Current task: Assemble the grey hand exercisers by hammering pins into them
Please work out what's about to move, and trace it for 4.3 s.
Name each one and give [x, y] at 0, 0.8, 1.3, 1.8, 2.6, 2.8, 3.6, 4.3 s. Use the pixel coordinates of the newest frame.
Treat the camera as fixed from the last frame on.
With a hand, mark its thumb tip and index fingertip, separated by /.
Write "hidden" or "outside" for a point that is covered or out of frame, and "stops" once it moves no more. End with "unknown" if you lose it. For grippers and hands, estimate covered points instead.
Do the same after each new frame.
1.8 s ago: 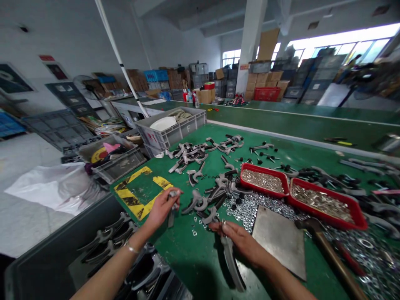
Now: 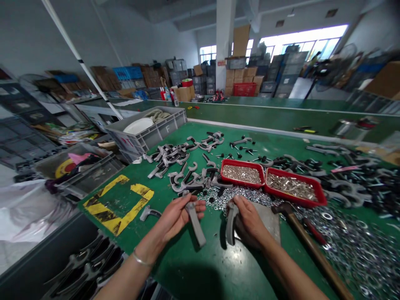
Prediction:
grey and black exerciser handle with spring: [231, 223] outside outside outside [270, 269] [255, 245] stops
grey and black exerciser handle: [194, 223] [253, 289] [265, 264] [269, 258] [243, 256] [236, 233] [239, 229] [239, 229]
left hand: [195, 199]/[198, 202] [274, 253]/[271, 262] [277, 269]/[273, 266] [282, 267]/[281, 264] [284, 266]/[273, 232] [272, 224]/[255, 209] unknown
right hand: [234, 200]/[229, 207] [284, 271]/[280, 274] [286, 281]/[279, 284] [291, 285]/[284, 285] [274, 236]/[270, 234] [295, 190]/[293, 194] [290, 182]/[290, 183] [279, 213]/[274, 216]

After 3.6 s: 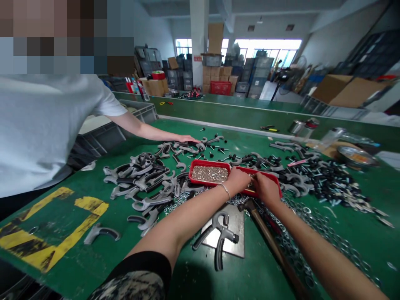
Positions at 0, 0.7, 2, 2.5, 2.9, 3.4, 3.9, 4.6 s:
grey and black exerciser handle with spring: [220, 246] [220, 246] [216, 251] [217, 250] [217, 253] [219, 244] [234, 251] [235, 250]
grey and black exerciser handle: [206, 232] [206, 232] [216, 226] [219, 224] [224, 222] [220, 225] [217, 242] [217, 244]
wooden-handled claw hammer: [267, 235] [267, 235] [267, 235] [264, 229] [255, 231] [255, 241] [279, 276] [279, 276]
red-handled pliers: [273, 226] [273, 226] [273, 226] [273, 226] [273, 226] [273, 226] [265, 227] [261, 217]
right hand: [254, 179]/[255, 179] [242, 212]/[238, 215] [234, 247]/[235, 246] [264, 234]/[266, 232] [255, 236]/[255, 241] [255, 254]/[256, 261] [276, 234]/[274, 227] [247, 217]/[246, 216]

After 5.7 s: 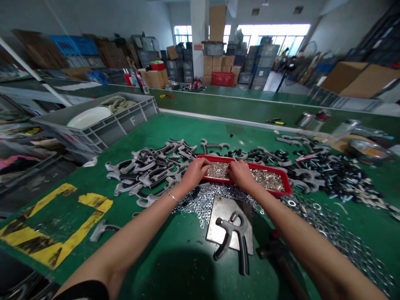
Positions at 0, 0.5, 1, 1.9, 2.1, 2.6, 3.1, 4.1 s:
grey and black exerciser handle with spring: [242, 245] [244, 249] [244, 249] [244, 253] [243, 250] [244, 247] stops
wooden-handled claw hammer: [288, 271] hidden hidden hidden hidden hidden [282, 260] hidden
left hand: [208, 168]/[210, 168] [235, 224]/[233, 224] [235, 229]/[231, 228] [212, 168]/[211, 167] [207, 166]/[209, 167] [205, 192]/[205, 192] [216, 222]/[214, 217] [235, 210]/[235, 214]
right hand: [229, 170]/[230, 169] [248, 205]/[246, 206] [259, 253]/[257, 256] [243, 233]/[241, 235] [239, 231]/[236, 231] [265, 252]/[261, 238] [286, 279]/[277, 275] unknown

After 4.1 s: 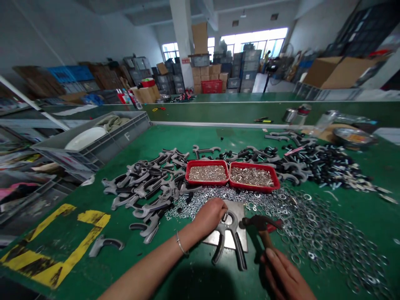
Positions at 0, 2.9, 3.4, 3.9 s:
grey and black exerciser handle with spring: [238, 244] hidden [75, 264] [75, 264]
grey and black exerciser handle: [221, 242] hidden [52, 273] [52, 273]
grey and black exerciser handle: [106, 243] hidden [151, 241] [187, 233]

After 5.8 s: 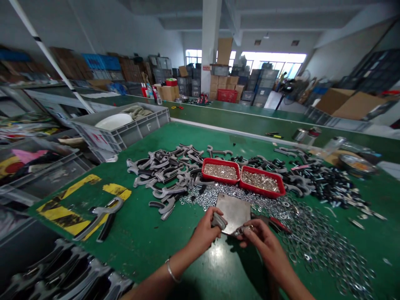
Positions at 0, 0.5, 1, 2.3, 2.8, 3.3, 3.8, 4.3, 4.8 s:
grey and black exerciser handle: [219, 223] [230, 247] [223, 246] [233, 226] [233, 229] [232, 231] [231, 234] [227, 243] [224, 237]
small metal spring: [244, 230] [234, 230] [227, 220] [230, 211] [227, 211] [225, 211] [222, 211] [226, 218] [224, 214]
black knob screw: hidden hidden hidden hidden hidden [326, 208] [246, 220] [241, 239] [237, 236]
left hand: [221, 228]/[221, 216] [236, 261]/[237, 243] [237, 225]/[236, 231] [247, 214]/[241, 217] unknown
right hand: [246, 228]/[245, 227] [235, 229]/[234, 231] [315, 274]/[313, 277] [307, 201]/[298, 198] [318, 194]/[324, 192] [327, 206]/[329, 206] [244, 227]/[246, 218] [245, 248]/[238, 237] [235, 240]/[233, 235]

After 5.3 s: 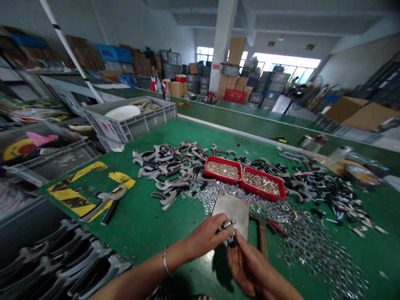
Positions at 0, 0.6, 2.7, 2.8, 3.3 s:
grey and black exerciser handle: [226, 232] [226, 231] [227, 212] stops
small metal spring: [227, 224] [226, 219] [238, 213] stops
black knob screw: [233, 242] [233, 241] [232, 223] stops
left hand: [231, 228]/[228, 231] [231, 222]/[233, 225] [262, 183]/[261, 181] [264, 185]/[263, 179] [260, 180]/[258, 180]
right hand: [237, 234]/[229, 260] [236, 237]/[232, 250] unknown

